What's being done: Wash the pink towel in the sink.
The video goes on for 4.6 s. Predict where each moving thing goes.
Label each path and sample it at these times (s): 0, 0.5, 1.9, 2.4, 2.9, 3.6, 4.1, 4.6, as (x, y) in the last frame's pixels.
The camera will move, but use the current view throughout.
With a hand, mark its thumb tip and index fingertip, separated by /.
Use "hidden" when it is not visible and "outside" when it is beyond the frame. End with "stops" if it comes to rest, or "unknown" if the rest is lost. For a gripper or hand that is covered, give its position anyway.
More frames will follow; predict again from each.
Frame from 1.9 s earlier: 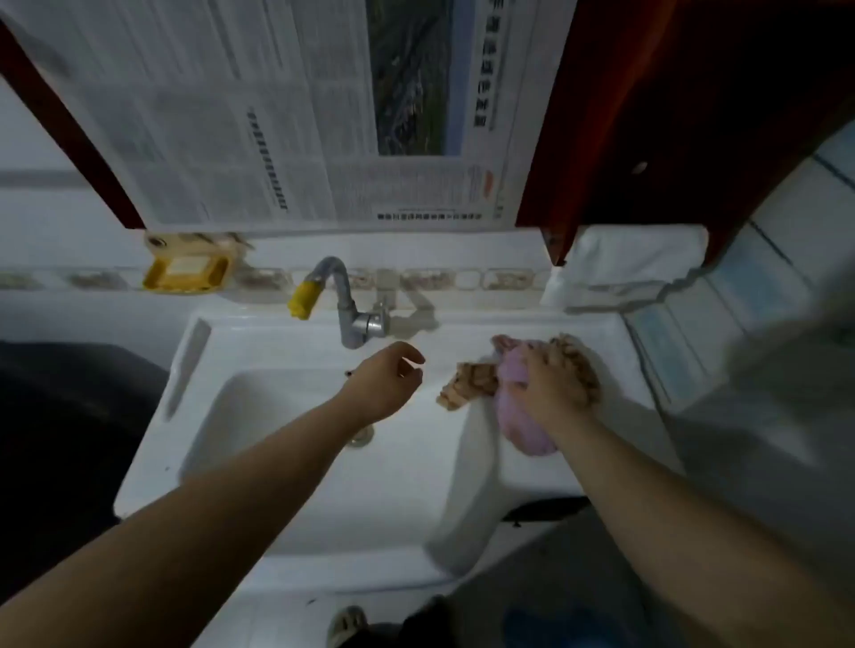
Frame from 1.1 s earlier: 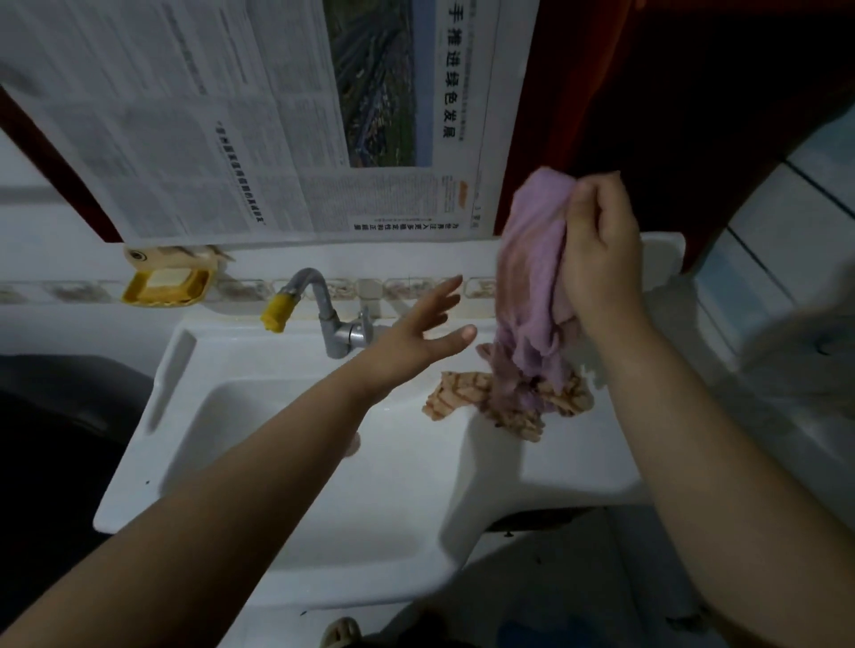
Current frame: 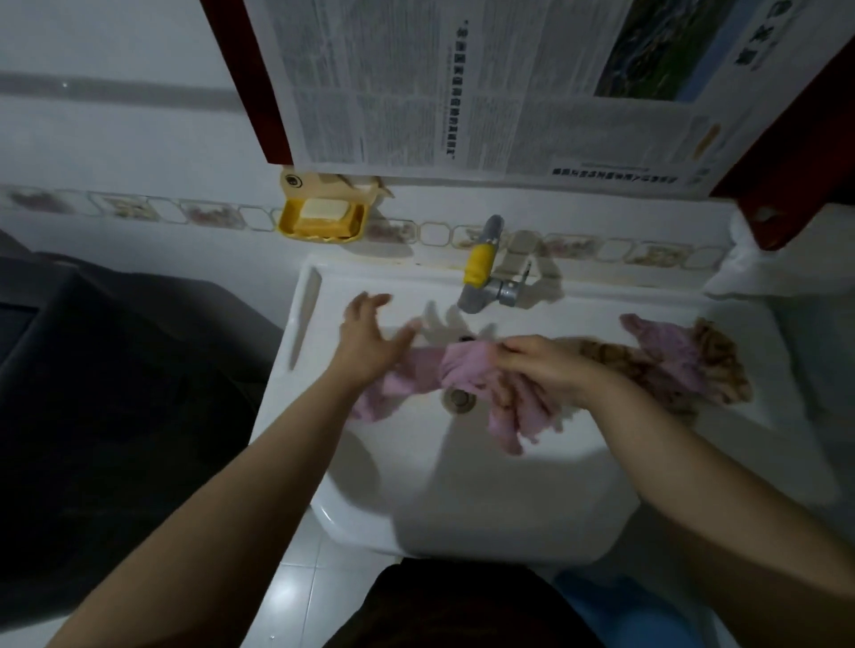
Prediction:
pink towel: (461, 378) (447, 379) (483, 331) (491, 334) (492, 335) (474, 351) (470, 352) (461, 378)
left hand: (410, 322)/(389, 300) (439, 342)/(436, 362) (467, 302)/(487, 304) (474, 305)/(489, 308) (475, 307)/(495, 306) (463, 315)/(473, 313) (440, 303)/(475, 341) (448, 295)/(469, 310)
right hand: (484, 358)/(476, 363) (483, 355)/(487, 358) (511, 294)/(524, 290) (522, 284)/(525, 285) (522, 274)/(520, 287) (478, 288)/(476, 312) (465, 286)/(465, 301) (447, 279)/(450, 315)

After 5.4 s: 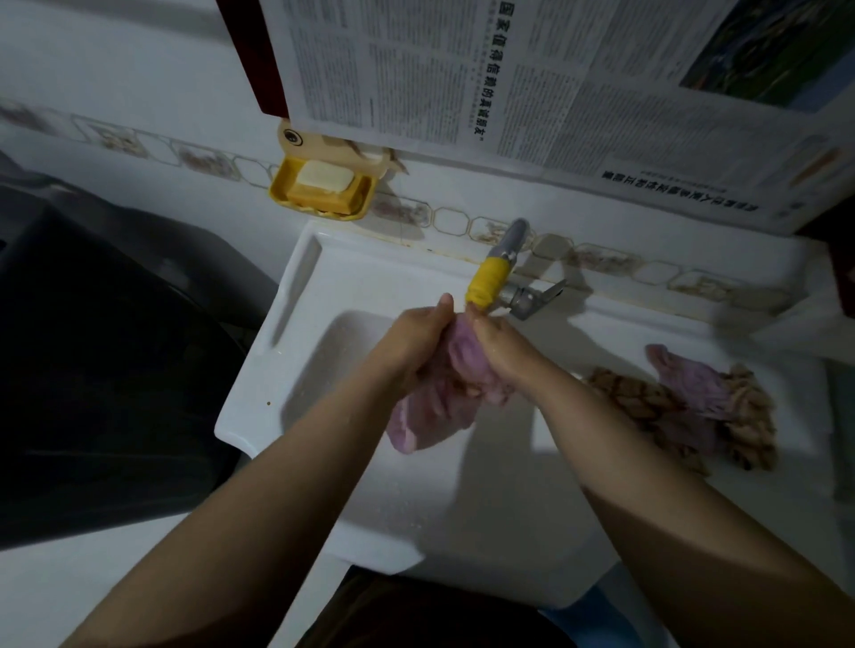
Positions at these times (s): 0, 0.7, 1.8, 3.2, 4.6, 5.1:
pink towel: (448, 385) (465, 386) (449, 374) (462, 394) (465, 386) (455, 390)
left hand: (449, 290)/(467, 326) (460, 309)/(479, 345) (437, 317)/(432, 333) (459, 311)/(469, 327) (453, 298)/(470, 329) (446, 310)/(457, 324)
right hand: (455, 307)/(445, 335) (467, 296)/(465, 320) (475, 306)/(469, 315) (464, 283)/(464, 314) (453, 283)/(459, 320) (453, 292)/(449, 321)

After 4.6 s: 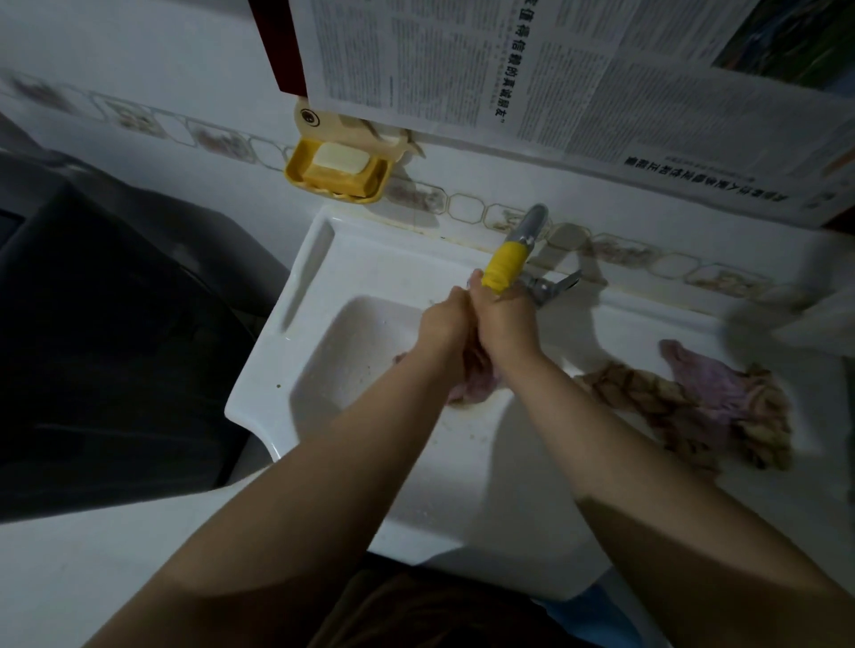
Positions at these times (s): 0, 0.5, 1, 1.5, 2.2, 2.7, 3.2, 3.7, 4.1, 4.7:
pink towel: (476, 374) (465, 377) (463, 345) (459, 372) (476, 365) (456, 356) (479, 380) (469, 373) (460, 367) (480, 381)
left hand: (467, 284)/(482, 317) (459, 297)/(470, 311) (444, 282)/(474, 313) (464, 294)/(476, 321) (474, 304)/(494, 334) (434, 303)/(452, 307) (470, 304)/(488, 328) (470, 317)/(491, 342) (455, 301)/(448, 333) (472, 298)/(491, 344)
right hand: (467, 269)/(472, 307) (467, 278)/(462, 308) (492, 292)/(487, 305) (459, 285)/(461, 323) (498, 287)/(486, 303) (472, 311)/(469, 312) (477, 277)/(475, 304) (478, 293)/(477, 309) (475, 311)/(476, 336) (468, 288)/(475, 325)

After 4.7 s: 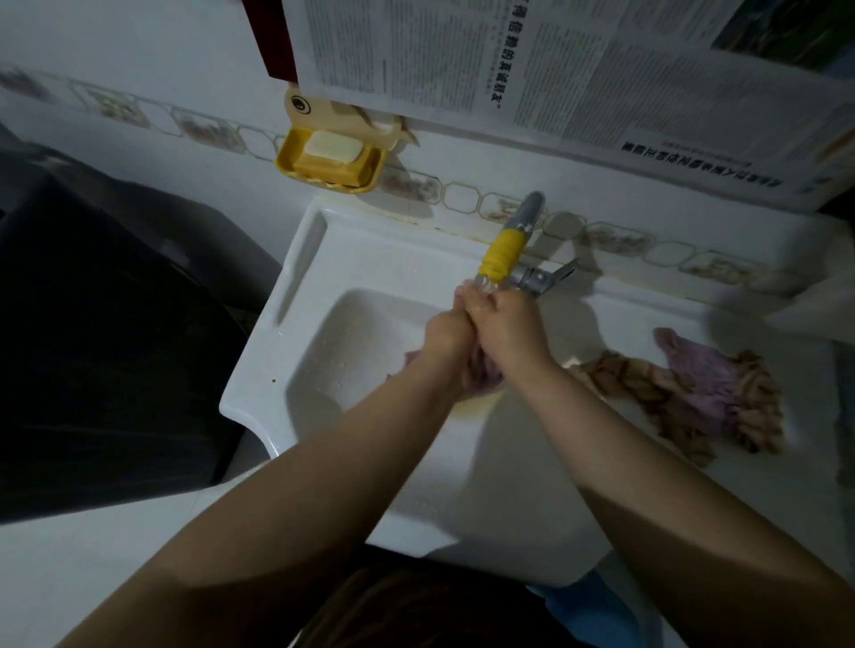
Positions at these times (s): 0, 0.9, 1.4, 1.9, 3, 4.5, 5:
pink towel: (478, 371) (459, 363) (448, 347) (473, 367) (461, 381) (446, 386) (445, 387)
left hand: (470, 288)/(490, 334) (467, 333)/(443, 353) (423, 291)/(443, 307) (468, 299)/(480, 322) (462, 281)/(482, 299) (458, 294)/(465, 320) (452, 281)/(452, 292)
right hand: (465, 278)/(473, 315) (459, 272)/(453, 318) (465, 297)/(457, 318) (471, 262)/(472, 294) (461, 271)/(461, 312) (459, 275)/(454, 326) (462, 274)/(446, 319)

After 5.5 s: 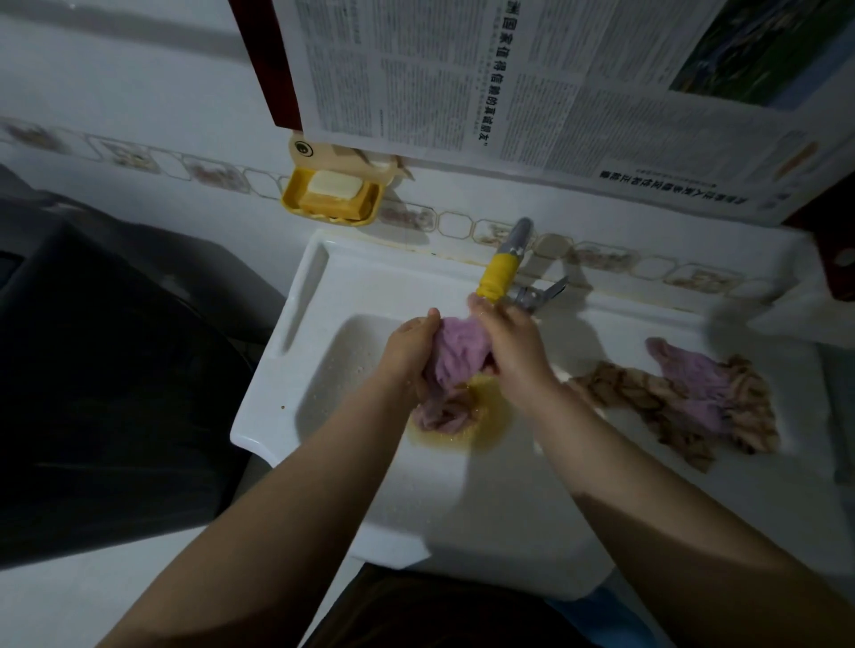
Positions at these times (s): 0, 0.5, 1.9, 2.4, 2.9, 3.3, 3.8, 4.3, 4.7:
pink towel: (454, 363) (468, 379) (355, 414) (401, 397) (459, 378) (467, 351) (475, 403) (482, 378) (455, 382)
left hand: (436, 310)/(453, 329) (461, 302)/(485, 342) (373, 367)/(359, 369) (403, 365)/(408, 387) (445, 358)/(434, 389) (419, 324)/(425, 332) (467, 306)/(482, 333) (479, 315)/(500, 358) (446, 350)/(443, 350)
right hand: (471, 297)/(469, 321) (480, 296)/(481, 311) (455, 388)/(453, 401) (461, 343)/(439, 357) (470, 328)/(486, 338) (474, 348)/(469, 344) (475, 295)/(466, 317) (485, 295)/(480, 323) (484, 378)/(468, 375)

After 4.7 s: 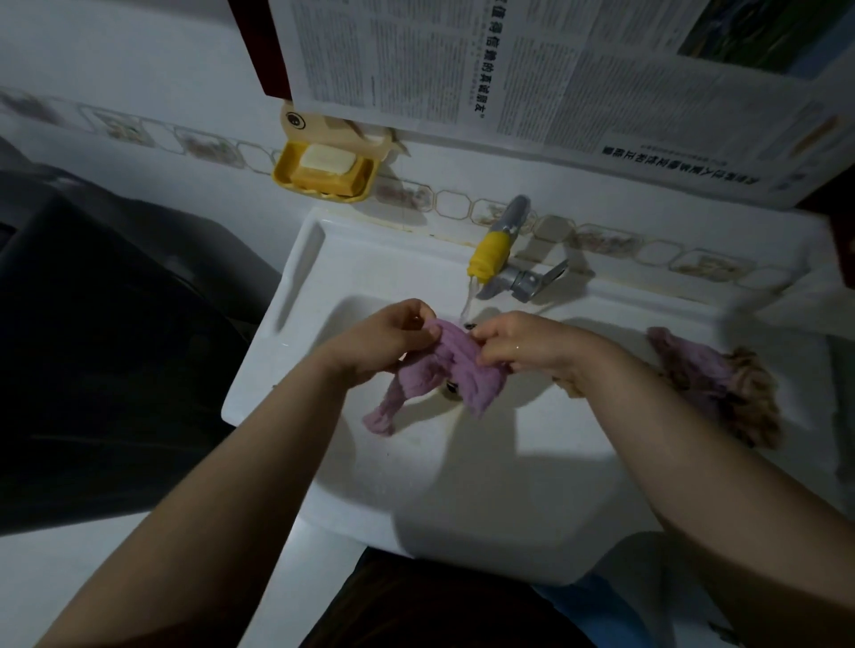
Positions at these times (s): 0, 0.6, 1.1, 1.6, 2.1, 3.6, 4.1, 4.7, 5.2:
pink towel: (445, 365) (451, 362) (465, 361) (471, 387) (438, 380) (453, 378) (437, 374) (454, 332) (470, 376)
left hand: (436, 332)/(433, 332) (428, 370)/(411, 358) (424, 397)/(434, 376) (471, 296)/(487, 321) (440, 267)/(437, 304) (436, 295)/(485, 344) (436, 374)/(443, 381) (401, 322)/(431, 337) (443, 302)/(465, 324)
right hand: (475, 361)/(459, 358) (462, 376)/(483, 354) (489, 285)/(478, 306) (478, 282)/(465, 303) (440, 319)/(430, 351) (511, 290)/(475, 294) (464, 340)/(456, 360) (495, 301)/(485, 298) (462, 280)/(451, 317)

